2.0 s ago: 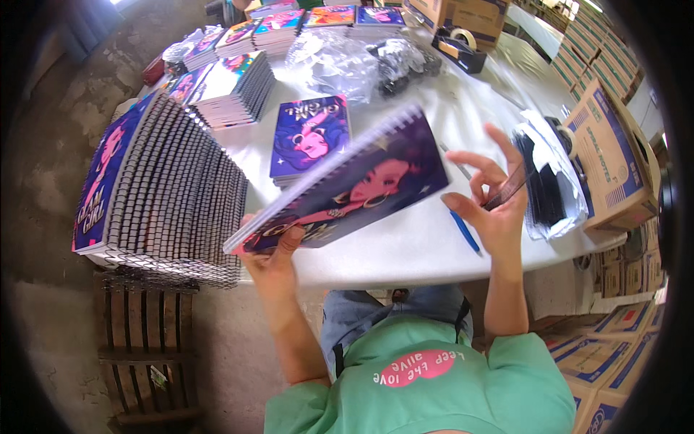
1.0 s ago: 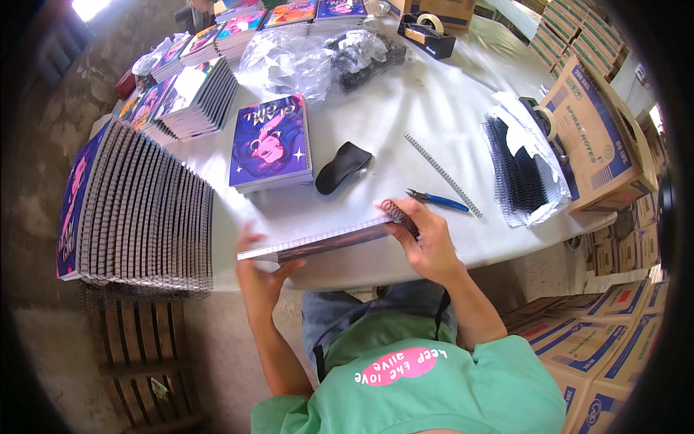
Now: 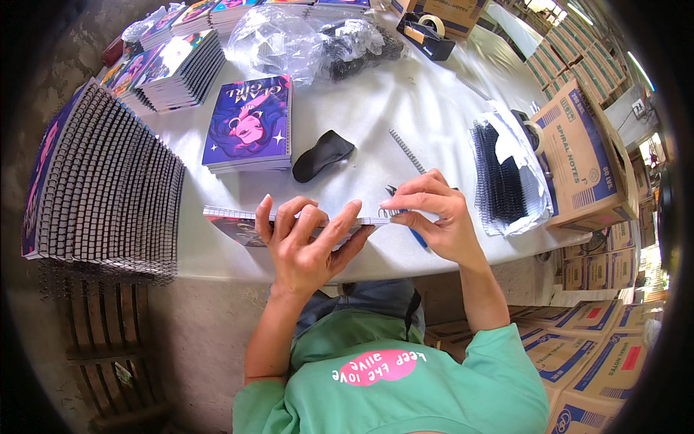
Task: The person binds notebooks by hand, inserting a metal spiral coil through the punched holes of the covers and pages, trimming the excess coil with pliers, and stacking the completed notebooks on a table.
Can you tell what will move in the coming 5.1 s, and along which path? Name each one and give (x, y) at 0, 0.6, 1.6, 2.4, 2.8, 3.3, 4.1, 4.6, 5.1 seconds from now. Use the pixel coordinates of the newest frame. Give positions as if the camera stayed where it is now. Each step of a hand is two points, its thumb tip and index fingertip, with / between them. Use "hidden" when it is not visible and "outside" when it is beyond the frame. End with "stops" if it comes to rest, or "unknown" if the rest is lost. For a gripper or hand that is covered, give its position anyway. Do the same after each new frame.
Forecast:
purple Glam Girl notebook: (295, 226) (300, 229) (309, 234) (313, 236) (333, 225) (334, 233) (318, 223) (313, 191) (320, 189)
black spiral coil: (407, 213) (425, 226) (416, 247) (386, 226) (360, 214) (356, 228) (319, 201) (312, 185) (325, 183)
black curved rubber pad: (323, 155) (323, 155) (456, 238) (375, 167) (331, 167) (384, 194) (323, 171) stops
blue-handled pliers: (410, 222) (410, 222) (410, 222) (410, 222) (410, 222) (410, 222) (410, 222) (386, 252) (356, 278)
left hand: (364, 224)/(356, 206) (359, 229)/(322, 210) (367, 238)/(321, 235) (333, 229)/(275, 210) (325, 232)/(266, 216) (321, 235)/(253, 210) (256, 221)/(242, 213) (284, 225)/(258, 218) (311, 230)/(290, 227)
right hand: (397, 220)/(388, 203) (402, 233)/(393, 202) (404, 213)/(399, 212) (359, 181)/(345, 172) (338, 180)/(322, 179) (322, 195)/(305, 191) (397, 197)/(398, 158) (373, 275)/(379, 220) (353, 300)/(337, 263)

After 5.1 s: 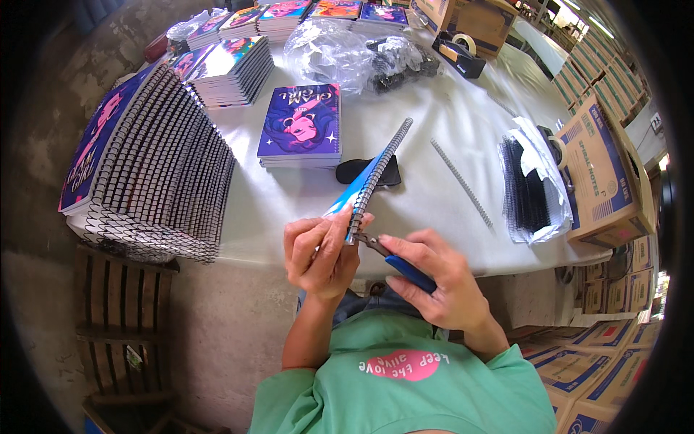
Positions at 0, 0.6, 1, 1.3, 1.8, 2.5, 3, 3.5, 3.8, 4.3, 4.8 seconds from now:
purple Glam Girl notebook: (371, 182) (336, 172) (178, 76) outside (101, 143) (99, 133) stops
purple Glam Girl notebook: (301, 122) (301, 122) (301, 122) (301, 122) (301, 122) (301, 122) (321, 111) (327, 99) (327, 106) (354, 207) (339, 218)
black spiral coil: (378, 174) (320, 136) (76, 33) (106, 87) (147, 139) hidden hidden hidden hidden hidden hidden
blue-handled pliers: (399, 261) (429, 224) stops
left hand: (361, 216)/(347, 208) (235, 209)/(251, 184) unknown
right hand: (395, 281)/(385, 244) (425, 217)/(437, 182) outside unknown

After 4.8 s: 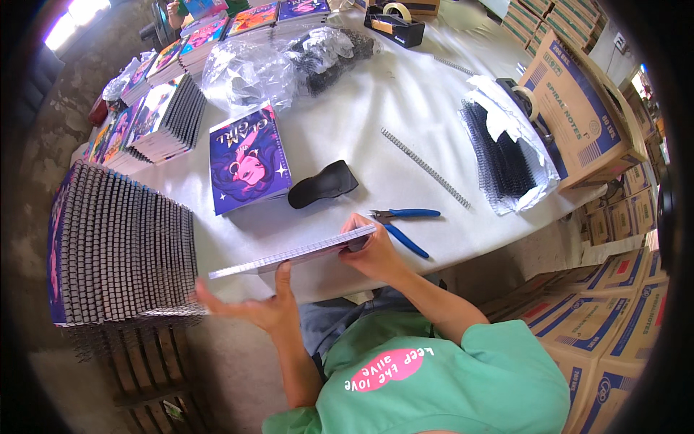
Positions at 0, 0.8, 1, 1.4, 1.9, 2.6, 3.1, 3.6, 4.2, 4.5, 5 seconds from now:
purple Glam Girl notebook: (298, 253) (289, 251) (291, 250) (290, 253) (293, 260) (291, 256) (293, 254) (288, 251) (312, 249) (319, 249) (311, 245)
black spiral coil: (426, 167) (397, 214) (396, 223) (398, 232) (403, 234) (416, 250) (411, 249) (380, 232) (351, 227) (339, 231) (304, 224)
black curved rubber pad: (323, 184) (323, 184) (323, 184) (323, 184) (323, 184) (309, 185) (412, 244) (329, 197) (301, 205) (325, 192) (297, 201)
left hand: (289, 257)/(223, 257) (376, 231)/(333, 239) (378, 232)/(332, 239) (382, 237)/(335, 236) (375, 240)/(323, 229) (366, 247)/(313, 244) (363, 243)/(307, 245) (362, 249)/(286, 213) (328, 241)/(266, 237) (318, 242)/(249, 234) (271, 238)/(261, 238)
right hand: (343, 253)/(344, 235) (395, 215)/(381, 204) (390, 229)/(375, 219) (399, 235)/(381, 228) (402, 249)/(370, 210) (342, 184)/(318, 174) (393, 213)/(384, 214) (351, 199)/(333, 196) (320, 207)/(295, 210) (314, 200)/(282, 200) (396, 198)/(402, 154)

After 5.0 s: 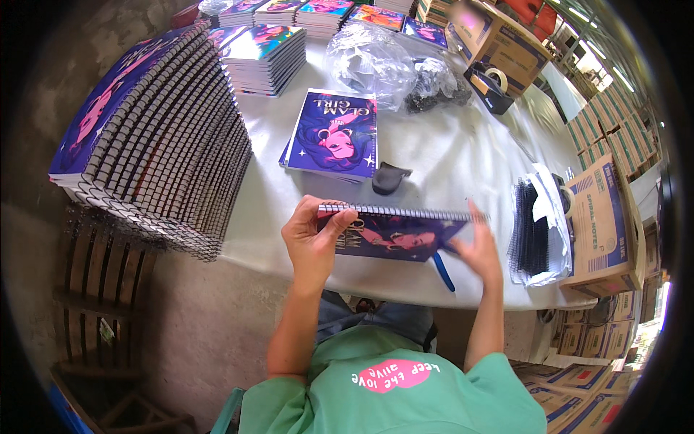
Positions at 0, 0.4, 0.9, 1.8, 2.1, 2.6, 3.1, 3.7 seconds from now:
purple Glam Girl notebook: (390, 233) (407, 198) (413, 199) (89, 29) (128, 88) (112, 90) stops
purple Glam Girl notebook: (333, 133) (333, 133) (333, 133) (333, 133) (333, 133) (333, 133) (350, 132) (365, 126)
black spiral coil: (401, 213) (416, 188) (422, 189) hidden hidden hidden hidden hidden
blue-handled pliers: (442, 268) (452, 276) (407, 287) (461, 253) stops
left hand: (355, 210)/(345, 205) (383, 225)/(375, 201) (369, 235)/(378, 213) unknown
right hand: (447, 232)/(467, 200) (442, 286)/(451, 250) (413, 292)/(402, 259) outside (187, 29)/(193, 20) (272, 51)/(279, 55) (364, 134)/(376, 135) (382, 128)/(391, 124)

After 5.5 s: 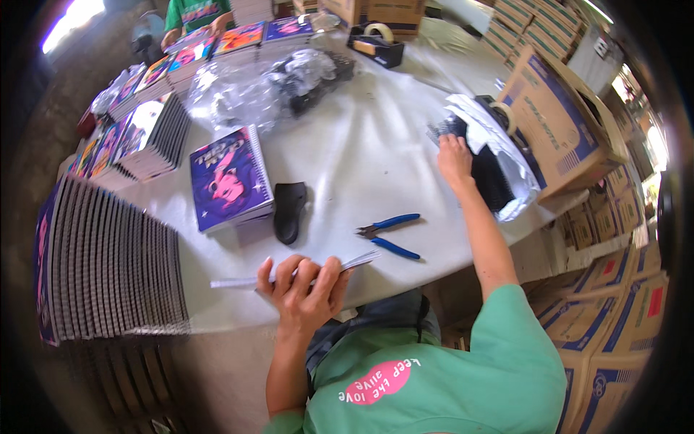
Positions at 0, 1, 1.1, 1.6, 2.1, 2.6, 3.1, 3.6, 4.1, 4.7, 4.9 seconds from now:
purple Glam Girl notebook: (295, 276) (275, 274) (275, 273) (285, 280) (287, 288) (283, 284) (270, 280) (288, 277) (294, 273) (296, 272) (288, 271)
black spiral coil: (447, 130) (383, 242) (383, 242) (411, 262) (406, 263) (421, 254) (411, 242) (368, 239) (356, 233) (329, 236) (311, 227)
black curved rubber pad: (288, 212) (288, 212) (288, 212) (288, 212) (381, 220) (415, 257) (343, 268) (286, 248) (260, 237) (272, 177) (325, 193)
left hand: (344, 266)/(333, 265) (331, 259)/(317, 245) (327, 258)/(306, 241) (332, 278)/(303, 281) (345, 273)/(301, 286) (345, 277)/(300, 276) (341, 272)/(275, 247) (304, 280)/(244, 279) (285, 274)/(216, 267) (254, 269)/(226, 265) (242, 271)/(234, 275)
right hand: (441, 151)/(442, 141) (375, 258)/(358, 246) (372, 257)/(357, 244) (339, 214)/(307, 213) (358, 228)/(345, 223) (358, 252)/(354, 254) (331, 240)/(316, 242) (305, 232)/(288, 233) (275, 242)/(252, 242) (310, 181)/(287, 172) (377, 205)/(378, 169)

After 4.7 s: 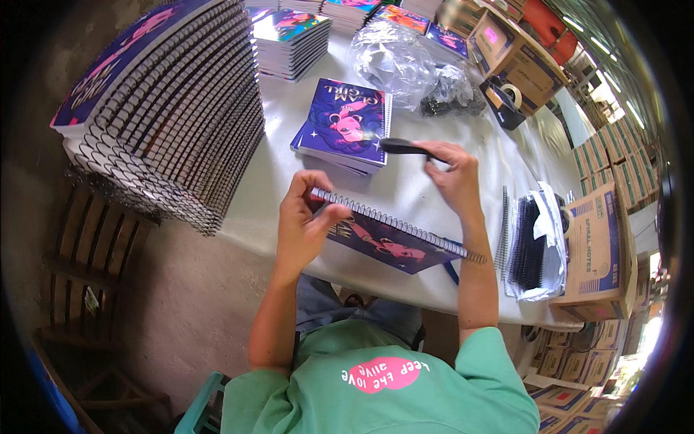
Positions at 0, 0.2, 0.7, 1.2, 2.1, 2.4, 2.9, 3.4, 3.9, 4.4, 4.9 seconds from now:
purple Glam Girl notebook: (385, 237) (379, 230) (389, 188) (392, 183) outside outside (118, 68) (125, 51) stops
purple Glam Girl notebook: (345, 123) (345, 123) (345, 123) (345, 123) (345, 123) (345, 123) (345, 123) (345, 123) (353, 121) (387, 118) (405, 123)
black spiral coil: (403, 226) (395, 208) (393, 182) (392, 175) hidden hidden (189, 93) (176, 76) hidden hidden hidden
black curved rubber pad: (410, 148) (444, 189) (444, 189) (444, 189) (444, 189) (444, 189) (444, 189) (444, 189) (444, 189) hidden hidden
blue-handled pliers: (451, 261) (451, 261) (423, 269) (386, 278) (426, 251) stops
left hand: (356, 210)/(326, 190) (342, 205)/(332, 203) (367, 218)/(361, 193) (348, 223)/(354, 201) unknown
right hand: (429, 172)/(419, 152) (455, 226)/(471, 199) (409, 288)/(428, 240) (400, 287)/(369, 261) unknown

